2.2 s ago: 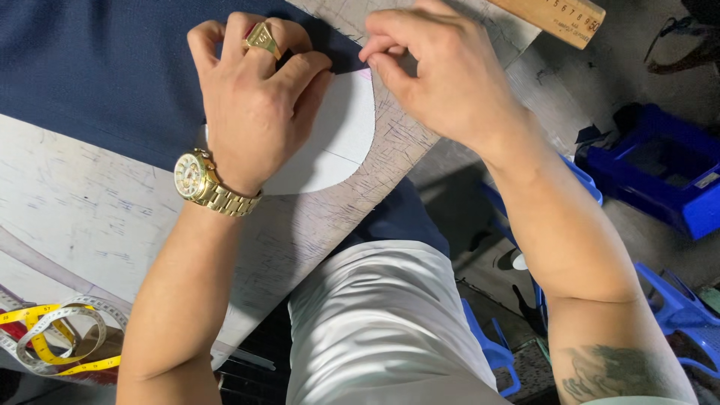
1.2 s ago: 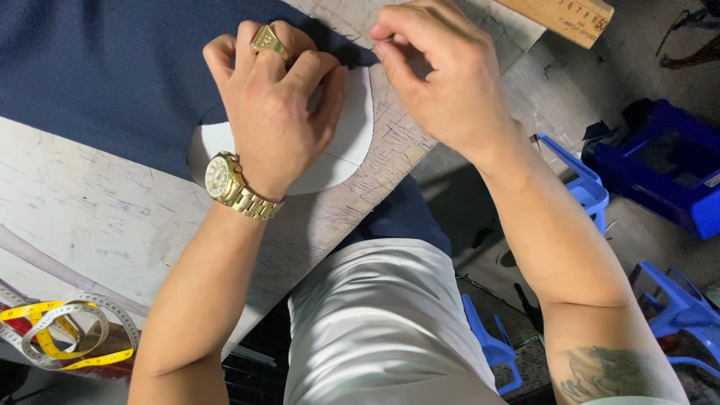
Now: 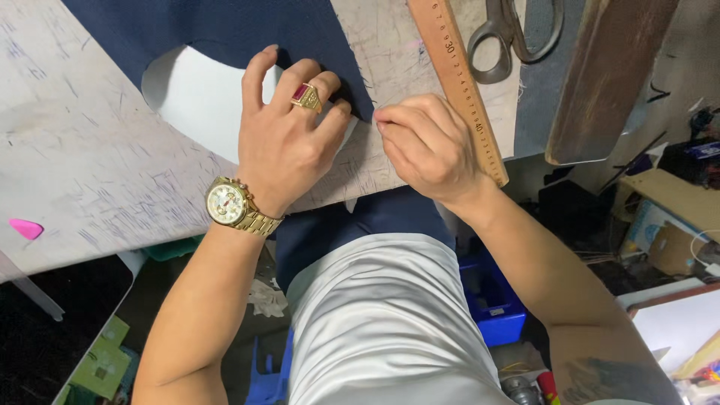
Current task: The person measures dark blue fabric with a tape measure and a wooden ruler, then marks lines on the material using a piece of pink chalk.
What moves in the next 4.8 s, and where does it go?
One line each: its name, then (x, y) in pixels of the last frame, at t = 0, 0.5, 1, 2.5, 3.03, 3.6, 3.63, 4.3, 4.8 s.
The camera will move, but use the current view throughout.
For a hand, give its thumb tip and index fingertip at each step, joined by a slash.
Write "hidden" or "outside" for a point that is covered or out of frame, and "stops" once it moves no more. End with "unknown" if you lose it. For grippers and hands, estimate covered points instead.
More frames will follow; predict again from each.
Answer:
dark blue fabric piece with white curved panel: (236, 45) (238, 61) (241, 62) hidden (225, 71) stops
pink tailor's chalk: (26, 228) (26, 228) hidden hidden hidden outside outside (232, 251) (410, 122)
clear plastic curved ruler: (9, 268) hidden hidden hidden hidden outside outside (170, 275) (318, 110)
left hand: (341, 94)/(340, 108) (334, 96)/(344, 103) (322, 94)/(343, 94) unknown
right hand: (386, 117)/(385, 126) (397, 93)/(390, 104) (360, 124)/(372, 118) unknown

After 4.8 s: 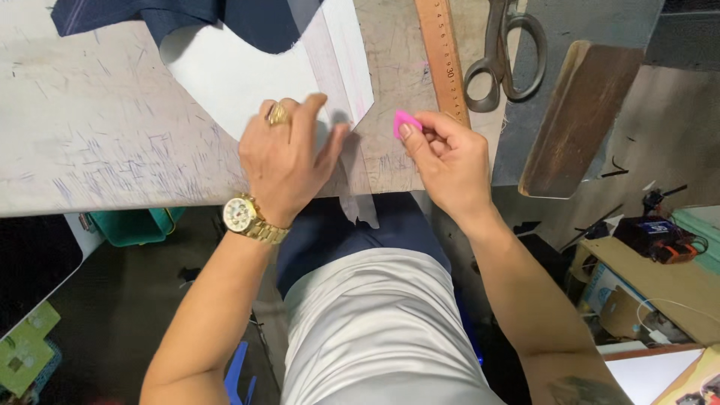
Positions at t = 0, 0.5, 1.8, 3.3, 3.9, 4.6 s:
dark blue fabric piece with white curved panel: (253, 39) (253, 39) (253, 39) outside outside outside
pink tailor's chalk: (405, 123) (376, 93) (360, 82) (416, 134) stops
clear plastic curved ruler: (331, 84) (335, 64) (331, 58) outside stops
left hand: (349, 125)/(322, 90) (370, 158)/(351, 99) (366, 147)/(349, 92) outside outside outside
right hand: (406, 129)/(404, 120) (377, 96)/(373, 85) (359, 88)/(355, 89) (170, 25)/(171, 2) (230, 33)/outside outside

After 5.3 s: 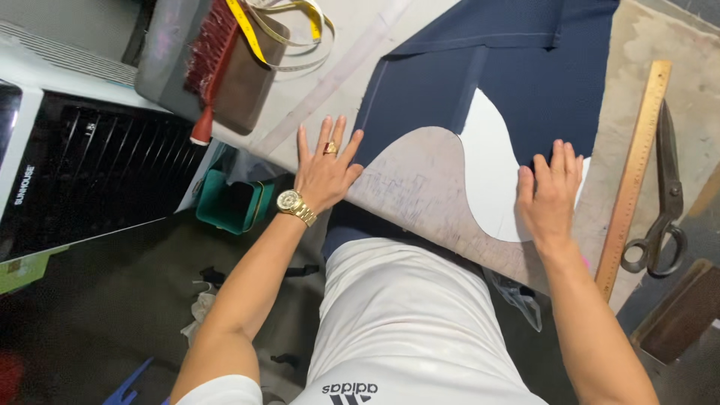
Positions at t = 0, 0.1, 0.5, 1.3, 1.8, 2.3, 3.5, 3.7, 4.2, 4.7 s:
yellow and white tape measure: (281, 28) (281, 28) (281, 28) (240, 47) (177, 52) (268, 68) (321, 15) (337, 53) (379, 70) (422, 121)
left hand: (362, 166)/(360, 130) (361, 166)/(362, 131) (329, 125)/(334, 104) (208, 98)/(220, 102) unknown
right hand: (523, 169)/(535, 157) (533, 181)/(540, 171) (393, 171)/(391, 160) (222, 170)/(221, 134) (359, 264)/(352, 261) (417, 298)/(429, 276) (435, 289)/(432, 280) (411, 272)/(411, 275) (502, 268)/(506, 269) (529, 263)/(520, 250)

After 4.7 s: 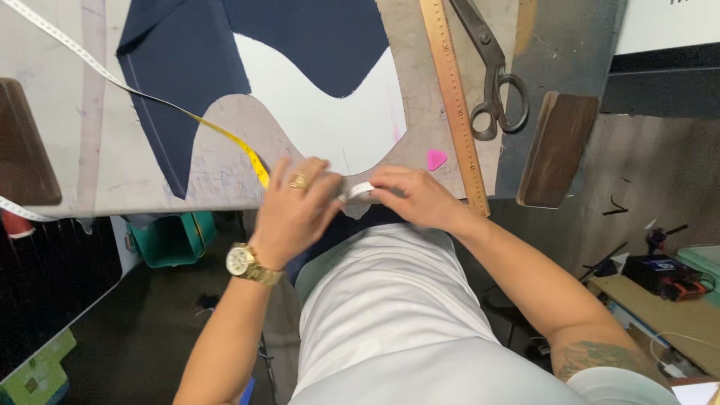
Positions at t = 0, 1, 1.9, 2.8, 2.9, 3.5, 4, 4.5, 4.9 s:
yellow and white tape measure: (180, 110) (250, 140) (248, 141) (240, 146) (240, 146) (243, 145) (239, 138) (241, 133) (239, 126)
left hand: (337, 199)/(335, 177) (390, 148)/(388, 150) (389, 149)/(388, 149) (370, 163)/(370, 163) (370, 163)/(370, 163) (365, 169)/(364, 166) (349, 175)/(352, 171) stops
right hand: (375, 194)/(360, 186) (404, 137)/(404, 143) (394, 140)/(395, 148) (387, 140)/(393, 147) (385, 143)/(391, 148) (373, 155)/(380, 161) (373, 153)/(386, 160) (374, 155)/(382, 163) (358, 165)/(364, 173)

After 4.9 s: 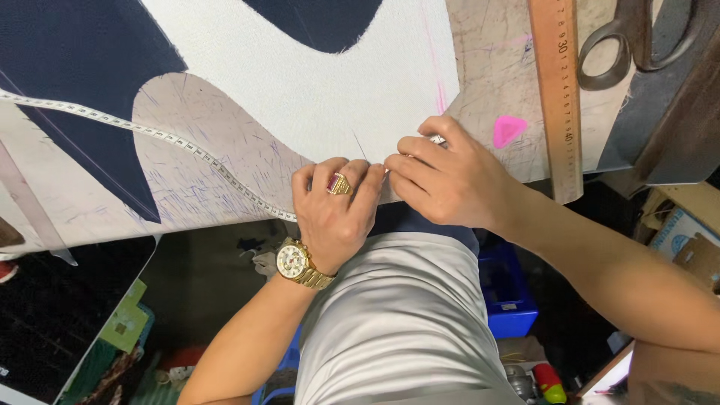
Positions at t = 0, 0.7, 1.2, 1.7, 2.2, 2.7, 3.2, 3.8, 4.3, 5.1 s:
yellow and white tape measure: (180, 142) (166, 137) (151, 133) (130, 129) (119, 127) (84, 113) (38, 112) outside outside outside
left hand: (378, 179)/(380, 171) (344, 179)/(349, 175) (348, 180)/(350, 177) (303, 179)/(308, 177) (305, 164)/(306, 166) (309, 166)/(306, 165) (272, 155)/(274, 154) (268, 137)/(262, 137) (261, 139)/(259, 133) (219, 98)/(218, 101)
right hand: (385, 170)/(395, 175) (388, 170)/(397, 174) (359, 181)/(363, 186) (357, 181)/(362, 187) (355, 180)/(363, 188) (342, 183)/(343, 190) (327, 174)/(324, 180) (322, 174)/(322, 180) (272, 150)/(275, 159) (270, 140)/(276, 158)

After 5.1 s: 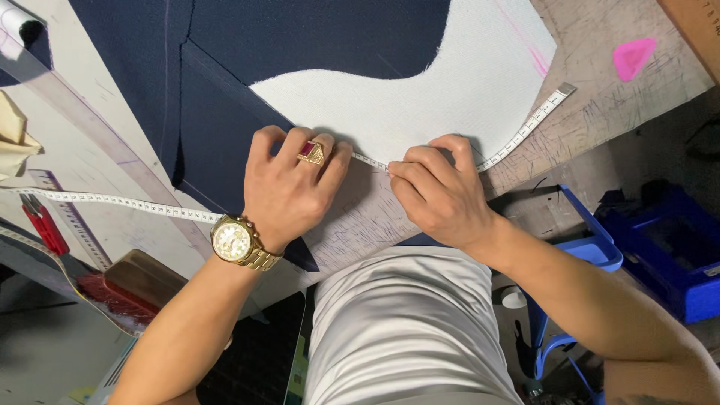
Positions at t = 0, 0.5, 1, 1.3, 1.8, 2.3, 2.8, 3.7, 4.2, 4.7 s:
yellow and white tape measure: (180, 213) (172, 214) (153, 210) (148, 207) (139, 202) (139, 202) (130, 210) (142, 208) (139, 209) (128, 216)
left hand: (344, 152)/(342, 154) (346, 156)/(345, 155) (322, 159)/(322, 145) (303, 164)/(299, 155) (295, 152)/(295, 148) (292, 151)/(296, 146) (277, 159)/(288, 149) (276, 169)/(275, 162) (268, 165)/(269, 158) (254, 169)/(265, 166)
right hand: (391, 169)/(397, 182) (368, 167)/(373, 177) (346, 152)/(353, 168) (345, 149)/(349, 166) (341, 146)/(347, 164) (341, 147)/(345, 164) (301, 134)/(307, 152) (305, 139)/(309, 154) (303, 142)/(305, 152) (251, 143)/(253, 151)

